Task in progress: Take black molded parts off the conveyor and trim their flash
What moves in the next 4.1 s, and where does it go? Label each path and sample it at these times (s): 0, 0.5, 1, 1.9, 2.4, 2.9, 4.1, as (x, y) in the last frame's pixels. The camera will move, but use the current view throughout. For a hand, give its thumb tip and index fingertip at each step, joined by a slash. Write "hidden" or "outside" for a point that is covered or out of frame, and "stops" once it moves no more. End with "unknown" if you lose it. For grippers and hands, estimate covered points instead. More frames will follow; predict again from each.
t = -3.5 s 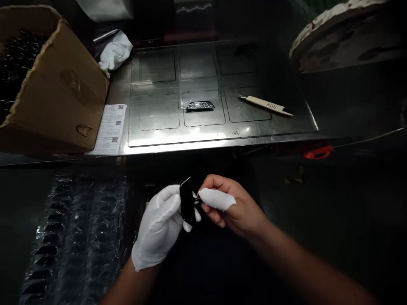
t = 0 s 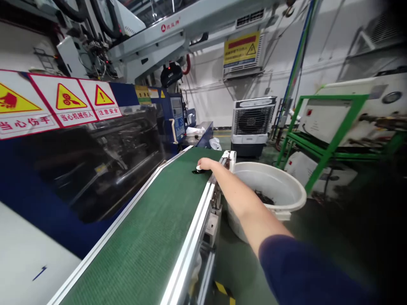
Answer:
right hand: (196, 169)/(198, 168) (190, 162)/(191, 162) unknown

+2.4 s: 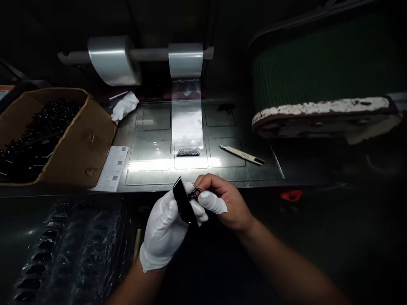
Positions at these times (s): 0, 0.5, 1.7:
glossy black molded part: (184, 202) (135, 244) (153, 233)
left hand: (173, 198)/(189, 186) (122, 238)/(147, 222) (137, 217)/(142, 215)
right hand: (198, 197)/(200, 197) (150, 244)/(158, 237) (161, 230)/(170, 229)

